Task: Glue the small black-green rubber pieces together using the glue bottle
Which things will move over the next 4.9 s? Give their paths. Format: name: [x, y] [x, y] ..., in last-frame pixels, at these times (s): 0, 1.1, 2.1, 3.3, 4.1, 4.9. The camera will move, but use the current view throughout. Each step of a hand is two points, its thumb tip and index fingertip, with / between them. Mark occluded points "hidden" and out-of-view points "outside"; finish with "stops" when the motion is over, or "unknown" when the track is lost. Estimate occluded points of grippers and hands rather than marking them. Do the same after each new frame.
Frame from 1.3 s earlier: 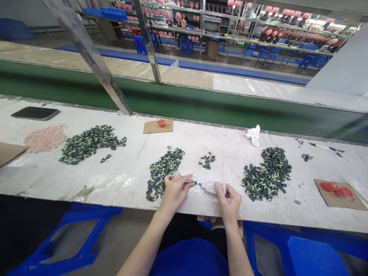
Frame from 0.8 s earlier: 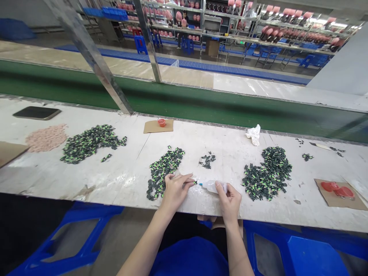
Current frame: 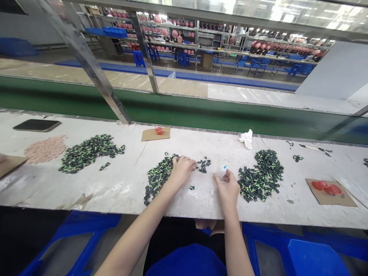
clear glue bottle with blue tip: [223, 172] [222, 172] [222, 172] [224, 174] [227, 187] [212, 189]
small black-green rubber piece: [191, 188] [196, 186] [203, 192] hidden hidden hidden
small black rubber piece: hidden [198, 186] [205, 192] hidden hidden hidden
left hand: [193, 166]/[197, 167] [192, 187]/[197, 187] [201, 194]/[202, 185] [177, 158]/[181, 157] [192, 186]/[196, 184] [192, 187]/[194, 186]
right hand: [215, 174]/[223, 168] [200, 186]/[197, 186] [206, 195]/[206, 189] [218, 176]/[227, 170] [227, 186]/[226, 188] [213, 185]/[212, 192]

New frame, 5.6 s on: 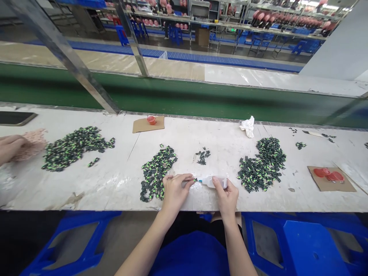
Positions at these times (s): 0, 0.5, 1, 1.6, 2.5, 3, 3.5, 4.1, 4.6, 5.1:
clear glue bottle with blue tip: [213, 182] [231, 177] [223, 169] stops
small black-green rubber piece: [195, 180] [195, 180] [194, 180] [195, 181] [197, 177] [198, 180] [200, 183] [210, 185] [211, 189] [207, 190]
small black rubber piece: hidden hidden hidden hidden [200, 177] [199, 180] [201, 182] [211, 185] [212, 190] [208, 191]
left hand: [192, 180]/[194, 179] [192, 181]/[195, 176] [196, 163]/[199, 161] [192, 181]/[194, 181] [192, 180]/[198, 177] [194, 181]/[200, 180] [198, 186]/[203, 183] [206, 189]/[212, 187] [200, 188]/[211, 191] [201, 187]/[207, 188]
right hand: [214, 178]/[216, 188] [228, 177]/[230, 179] [215, 172]/[230, 171] [202, 162]/[194, 160] [201, 176]/[199, 174] [201, 183]/[198, 181] [203, 186]/[201, 188] [211, 189]/[210, 180] [209, 191]/[215, 183] [208, 193]/[209, 181]

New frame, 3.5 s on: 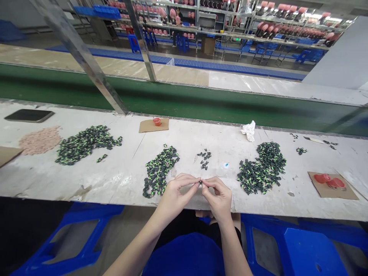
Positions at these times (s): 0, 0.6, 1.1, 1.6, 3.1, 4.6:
small black-green rubber piece: [200, 182] [209, 184] [211, 188] [206, 188] [206, 194] hidden
small black rubber piece: [201, 181] [211, 184] [211, 188] [207, 189] [207, 195] hidden
left hand: [198, 184]/[203, 182] [205, 187]/[212, 186] [200, 186]/[210, 189] [201, 185]/[207, 187] [200, 190]/[208, 193] [177, 160]/[181, 160]
right hand: [203, 185]/[200, 186] [210, 188]/[210, 179] [208, 190]/[214, 182] [207, 191]/[209, 180] [206, 196]/[209, 184] [247, 177]/[252, 172]

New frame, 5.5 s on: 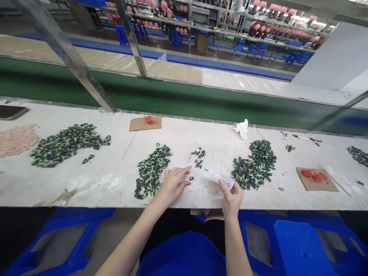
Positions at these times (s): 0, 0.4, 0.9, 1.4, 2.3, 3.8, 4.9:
clear glue bottle with blue tip: [220, 179] [210, 182] [208, 182] [209, 181] [220, 161] [217, 160] [217, 160]
small black-green rubber piece: [191, 178] [192, 178] [192, 178] [192, 179] [192, 179] [195, 177] [198, 184]
left hand: [188, 179]/[193, 169] [189, 178]/[191, 170] [189, 178]/[191, 172] [190, 178]/[190, 174] [190, 180]/[193, 177] [192, 179]/[195, 177] [197, 187]/[198, 180]
right hand: [219, 179]/[220, 179] [211, 180]/[213, 190] [210, 179]/[215, 193] [210, 180]/[215, 193] [212, 161]/[225, 158] [204, 179]/[203, 177] [202, 187]/[202, 191]

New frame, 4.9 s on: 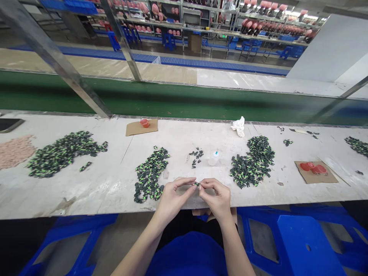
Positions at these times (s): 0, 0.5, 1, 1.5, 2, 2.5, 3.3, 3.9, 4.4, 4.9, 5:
clear glue bottle with blue tip: [214, 159] [214, 159] [214, 159] [214, 159] [211, 156] [209, 173] [202, 177] [203, 177] [206, 177] [217, 163] [217, 163]
small black-green rubber piece: [197, 184] [197, 185] [207, 185] hidden hidden hidden hidden hidden hidden hidden hidden
small black rubber piece: [198, 184] [199, 185] [208, 185] hidden hidden hidden hidden hidden hidden hidden hidden
small black-green rubber piece: hidden hidden hidden hidden [180, 171] [188, 178] stops
left hand: [196, 187]/[197, 181] [196, 187]/[196, 179] [198, 186]/[197, 174] [163, 169]/[164, 168] [177, 172]/[181, 173] [185, 180]/[188, 176] [184, 178]/[186, 175] [183, 177]/[186, 175] [184, 179]/[187, 176] [188, 176]/[189, 175] [187, 178]/[189, 177]
right hand: [201, 187]/[201, 191] [201, 188]/[199, 183] [211, 186]/[209, 184] [213, 166]/[223, 157] [206, 160]/[214, 155] [211, 176]/[213, 176] [204, 175]/[209, 183] [206, 175]/[210, 185] [211, 173]/[215, 183] [212, 164]/[226, 162] [211, 164]/[226, 161]

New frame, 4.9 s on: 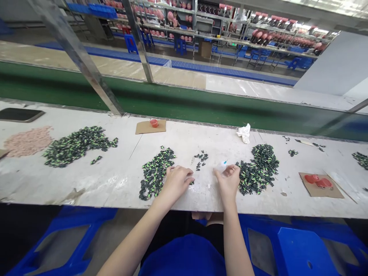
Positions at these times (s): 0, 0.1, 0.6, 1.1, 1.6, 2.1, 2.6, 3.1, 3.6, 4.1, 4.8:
clear glue bottle with blue tip: [221, 168] [222, 168] [221, 167] [221, 167] [221, 167] [221, 167] [221, 167] [221, 167] [221, 167] [221, 167] [219, 180]
small black-green rubber piece: [192, 182] [191, 182] [188, 182] [184, 180] [189, 179] [192, 181] [197, 184] [199, 187] [209, 190] hidden hidden
small black rubber piece: hidden hidden hidden hidden [191, 179] [193, 181] [198, 184] [199, 187] [210, 190] hidden hidden
left hand: [191, 178]/[193, 177] [190, 181]/[192, 179] [184, 181]/[188, 182] [179, 180]/[184, 179] [184, 180]/[189, 178] [190, 183]/[194, 181] [195, 187]/[199, 183] [195, 190]/[200, 187] [199, 193]/[207, 188] [168, 162]/[177, 164] [189, 178]/[193, 177]
right hand: [216, 168]/[229, 168] [215, 169]/[229, 167] [198, 170]/[193, 169] [198, 172]/[195, 173] [191, 178]/[189, 176] [194, 183]/[191, 180] [200, 189]/[200, 178] [200, 192]/[199, 182] [214, 194]/[211, 189] [226, 172]/[232, 167] [216, 182]/[219, 180]

